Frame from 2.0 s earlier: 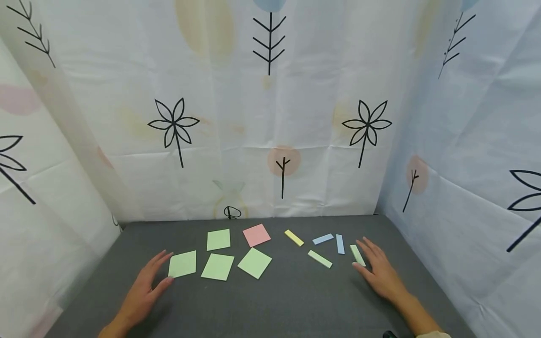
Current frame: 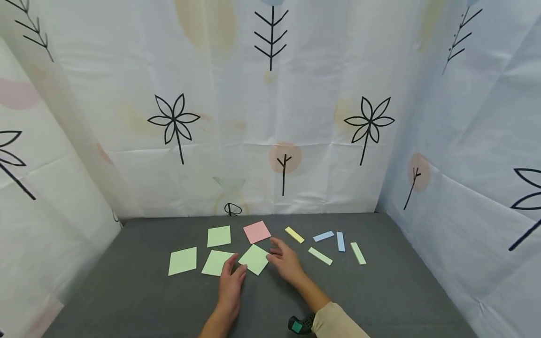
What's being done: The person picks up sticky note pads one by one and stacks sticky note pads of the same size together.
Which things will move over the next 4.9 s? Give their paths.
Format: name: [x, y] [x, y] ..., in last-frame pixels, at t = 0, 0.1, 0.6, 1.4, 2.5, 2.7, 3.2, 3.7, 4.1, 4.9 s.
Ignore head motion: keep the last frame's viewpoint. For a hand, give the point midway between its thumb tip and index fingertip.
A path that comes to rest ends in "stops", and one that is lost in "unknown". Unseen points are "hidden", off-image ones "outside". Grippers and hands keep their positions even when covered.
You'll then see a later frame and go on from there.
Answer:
left hand: [239, 261] [240, 261] [244, 257] [251, 263] [248, 269] stops
right hand: [268, 249] [267, 250] [268, 257] [270, 260] [267, 266] [267, 265] [267, 260] [267, 262] [267, 263] [267, 268]

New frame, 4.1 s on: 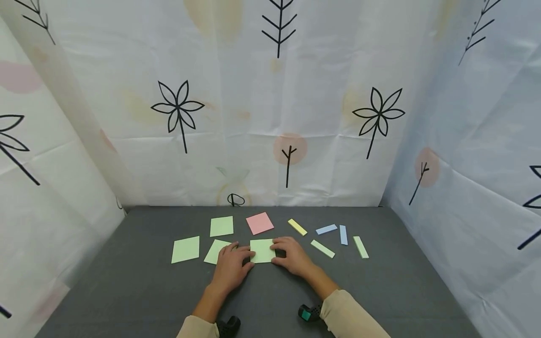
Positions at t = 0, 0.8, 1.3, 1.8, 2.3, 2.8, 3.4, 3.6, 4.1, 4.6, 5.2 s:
pink square sticky note pad: [260, 223] [260, 223] [260, 223] [260, 223] [260, 223] [260, 223] [260, 223] [259, 223] [261, 224] [271, 225] [284, 232]
right hand: [269, 255] [270, 260] [270, 259] [270, 259] [270, 260] [269, 260] [268, 236] [267, 230] [269, 230] [278, 235] [290, 243]

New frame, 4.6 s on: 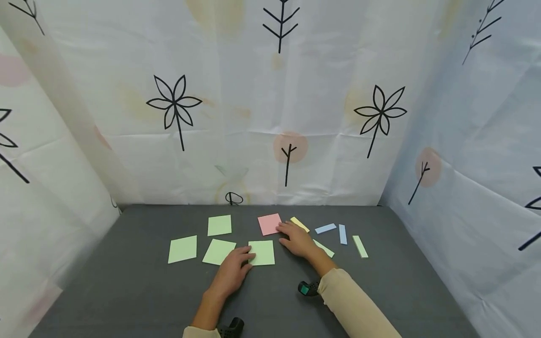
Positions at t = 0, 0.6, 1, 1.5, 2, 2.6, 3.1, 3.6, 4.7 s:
pink square sticky note pad: [270, 224] [283, 232] [282, 232] [283, 231] [283, 231] [283, 232] [282, 232] [282, 232] [284, 237]
right hand: [277, 235] [289, 242] [283, 239] [282, 239] [282, 231] [282, 236] [283, 240] [282, 235] [287, 226]

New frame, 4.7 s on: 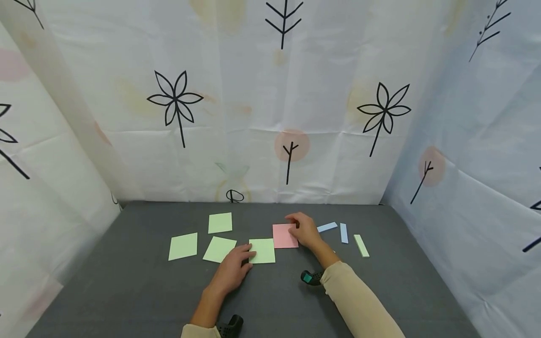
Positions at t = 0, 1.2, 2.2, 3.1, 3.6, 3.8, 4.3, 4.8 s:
pink square sticky note pad: [285, 236] [276, 247] [265, 251] stops
right hand: [288, 225] [279, 231] [269, 239] [265, 242] [265, 242] [265, 242] [265, 244] [267, 253]

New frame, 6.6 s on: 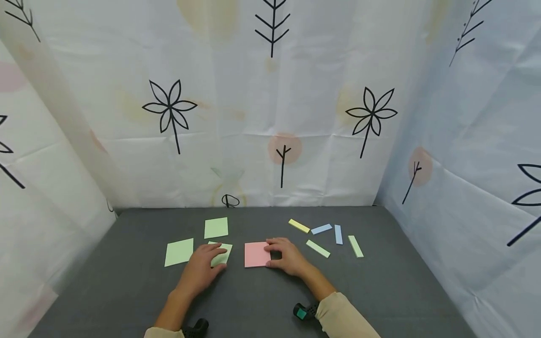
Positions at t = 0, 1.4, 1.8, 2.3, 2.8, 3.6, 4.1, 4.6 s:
left hand: [224, 260] [210, 261] [212, 256] [214, 253] [214, 257] [214, 261] stops

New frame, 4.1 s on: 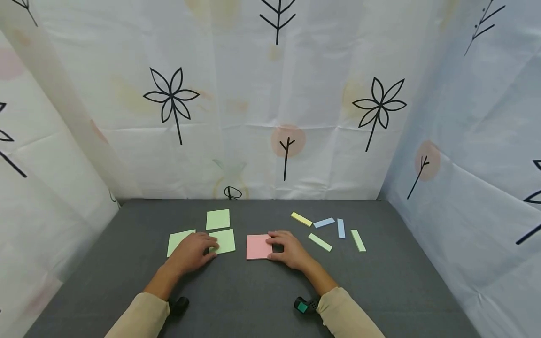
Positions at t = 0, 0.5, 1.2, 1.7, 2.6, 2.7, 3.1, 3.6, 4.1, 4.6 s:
light green square sticky note pad: [222, 241] [222, 241] [222, 242] [223, 242] [222, 242] [223, 243] [231, 242] [246, 244] stops
left hand: [214, 254] [214, 253] [214, 249] [215, 246] [212, 238] [211, 237] [217, 234] [232, 235] [240, 243] [245, 244]

